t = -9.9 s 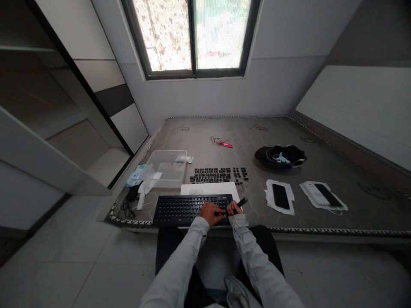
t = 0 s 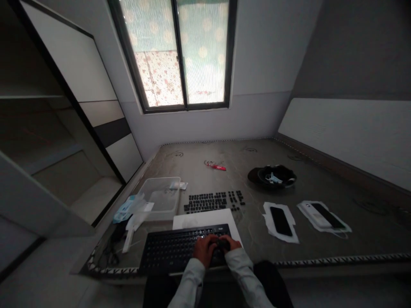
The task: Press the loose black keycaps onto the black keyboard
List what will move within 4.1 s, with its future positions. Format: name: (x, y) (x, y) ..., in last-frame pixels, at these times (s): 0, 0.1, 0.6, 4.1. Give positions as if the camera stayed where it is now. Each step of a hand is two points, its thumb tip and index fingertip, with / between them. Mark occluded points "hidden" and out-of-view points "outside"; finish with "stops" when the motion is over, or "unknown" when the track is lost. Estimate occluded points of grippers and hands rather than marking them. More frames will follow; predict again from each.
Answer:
black pen-shaped prying tool: (222, 244) (224, 246) (226, 248) (247, 205)
left hand: (213, 249)/(218, 243) (215, 247)/(218, 241) (217, 247)/(218, 242) (216, 250)/(219, 251)
right hand: (225, 253)/(219, 244) (223, 250)/(220, 243) (223, 250)/(221, 245) (244, 206)/(248, 206)

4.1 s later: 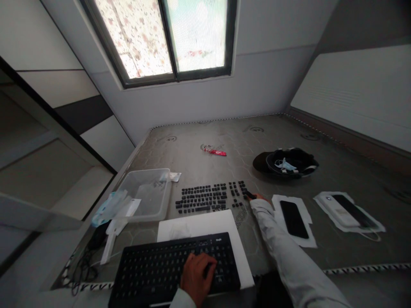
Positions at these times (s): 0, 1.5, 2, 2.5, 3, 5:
black pen-shaped prying tool: (249, 195) (239, 235) (236, 232) (233, 229) (231, 227) (235, 237)
left hand: (211, 264)/(215, 266) (225, 256)/(221, 240) (223, 254)/(222, 241) (222, 254)/(222, 242) (221, 256)/(220, 241) (220, 248)/(222, 240)
right hand: (246, 197)/(251, 196) (231, 227)/(230, 231) (227, 226)/(228, 231) (224, 222)/(225, 226) (222, 222)/(222, 227) (228, 230)/(229, 237)

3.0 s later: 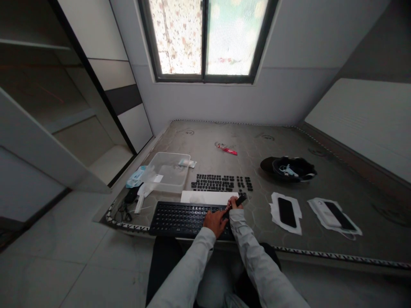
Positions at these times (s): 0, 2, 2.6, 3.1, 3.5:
black pen-shaped prying tool: (238, 202) (240, 209) (247, 207) (241, 205) (234, 202)
right hand: (232, 197)/(230, 202) (236, 202)/(235, 210) (242, 201)/(241, 210) (236, 200)/(236, 208) (225, 200)/(229, 206)

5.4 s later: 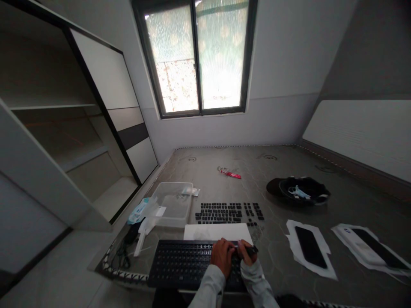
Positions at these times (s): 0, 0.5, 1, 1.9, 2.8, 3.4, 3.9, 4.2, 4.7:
black pen-shaped prying tool: (248, 250) (241, 253) (237, 252) (239, 253) (258, 218) (267, 202) (265, 203) (267, 202) (282, 251)
left hand: (231, 249)/(234, 250) (226, 246)/(230, 247) (227, 246)/(231, 247) (228, 246)/(231, 246) (230, 248)/(233, 250) (230, 253)/(232, 259) unknown
right hand: (240, 243)/(239, 253) (236, 246)/(236, 250) (236, 249)/(233, 248) (235, 251)/(232, 247) unknown

